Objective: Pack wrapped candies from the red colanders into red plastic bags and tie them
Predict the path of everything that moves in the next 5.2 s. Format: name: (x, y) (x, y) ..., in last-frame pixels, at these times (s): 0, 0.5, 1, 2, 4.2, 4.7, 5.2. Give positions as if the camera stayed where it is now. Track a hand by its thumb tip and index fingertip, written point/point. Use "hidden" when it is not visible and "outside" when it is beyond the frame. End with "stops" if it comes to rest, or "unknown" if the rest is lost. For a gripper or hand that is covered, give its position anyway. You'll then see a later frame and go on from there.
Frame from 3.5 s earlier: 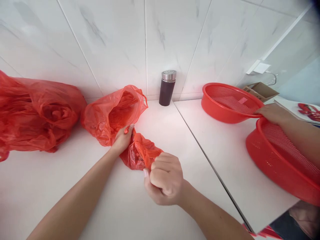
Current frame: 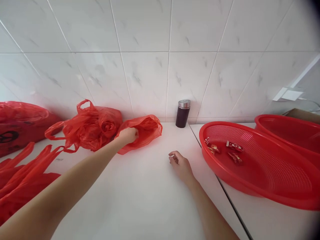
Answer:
thin red plastic bag: (136, 136) (154, 151) (164, 151) (152, 164) (187, 219) (188, 207) (183, 202)
red and gold wrapped candy: (214, 148) (214, 148) (214, 148) (214, 148) hidden (206, 141) (180, 171)
left hand: (142, 131)/(142, 128) (156, 156)/(156, 159) (156, 141)/(157, 136) (146, 151)/(148, 149) (157, 196)/(166, 174) (161, 185)/(168, 170) (159, 186)/(166, 164)
right hand: (170, 158)/(169, 158) (156, 167)/(160, 150) (178, 150)/(178, 145) (179, 188)/(169, 162) (205, 149)/(202, 138) (207, 147)/(206, 142) (181, 173)/(180, 170)

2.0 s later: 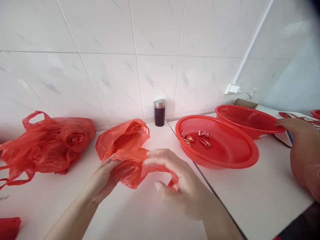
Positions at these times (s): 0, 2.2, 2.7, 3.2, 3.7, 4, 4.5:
thin red plastic bag: (131, 168) (173, 209) (171, 198) (167, 194) (162, 189) (159, 190) (155, 189)
red and gold wrapped candy: (189, 140) hidden (183, 135) (161, 167) (163, 183) stops
dark red wrapped candy: (206, 143) (206, 143) (206, 143) (206, 143) (206, 143) (194, 152) (149, 178)
left hand: (124, 158)/(127, 155) (143, 199)/(149, 174) (144, 187)/(150, 170) (143, 188)/(148, 165) (142, 186)/(141, 161) (137, 191)/(143, 169) (133, 183)/(136, 159)
right hand: (157, 183)/(145, 161) (179, 142)/(177, 133) (183, 140)/(182, 136) (160, 169)/(160, 167) (182, 145)/(180, 135) (192, 156)/(190, 149) (152, 163)/(149, 154)

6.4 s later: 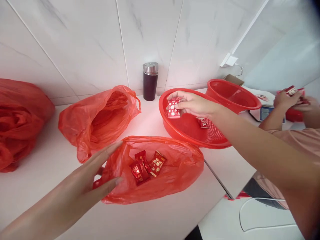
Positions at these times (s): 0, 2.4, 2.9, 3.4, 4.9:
thin red plastic bag: (153, 169) (133, 169) (102, 210) (121, 203) (118, 186)
red candy with white dots: (174, 109) (155, 166) hidden hidden hidden
red and white wrapped candy: (202, 123) (143, 155) hidden hidden hidden
right hand: (174, 108)/(168, 102) (198, 170)/(204, 175) (263, 113)/(234, 124) (278, 90)/(259, 113) (133, 187)/(134, 171)

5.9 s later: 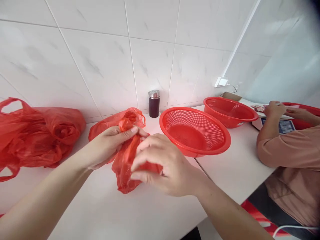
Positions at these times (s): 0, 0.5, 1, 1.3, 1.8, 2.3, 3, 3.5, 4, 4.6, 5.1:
thin red plastic bag: (131, 167) (143, 172) (126, 189) (135, 177) (138, 177) (141, 176) (141, 173) (143, 180) (132, 178) (145, 174) outside
left hand: (138, 131)/(142, 140) (127, 148)/(141, 140) unknown
right hand: (138, 159)/(142, 159) (142, 145)/(137, 145) (165, 158)/(174, 164) (166, 157)/(172, 158) (157, 156)/(154, 155) (146, 155)/(148, 157) (148, 160)/(152, 159) (146, 165)/(153, 163) (152, 155)/(165, 161) (156, 155)/(160, 158) (153, 156)/(153, 156)

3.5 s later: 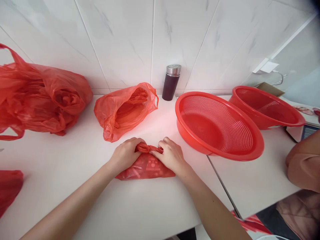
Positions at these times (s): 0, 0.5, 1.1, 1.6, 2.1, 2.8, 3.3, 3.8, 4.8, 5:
small red plastic bag of candies: (9, 188) (9, 188) (9, 188) (9, 188) (9, 188) (9, 188) outside hidden hidden hidden
thin red plastic bag: (146, 165) (136, 165) (151, 163) outside hidden hidden hidden hidden hidden hidden
left hand: (140, 149)/(145, 149) (104, 143)/(93, 161) (147, 153)/(148, 148) unknown
right hand: (152, 151)/(160, 151) (162, 146)/(177, 155) (169, 148)/(172, 152) (163, 147)/(163, 146) unknown

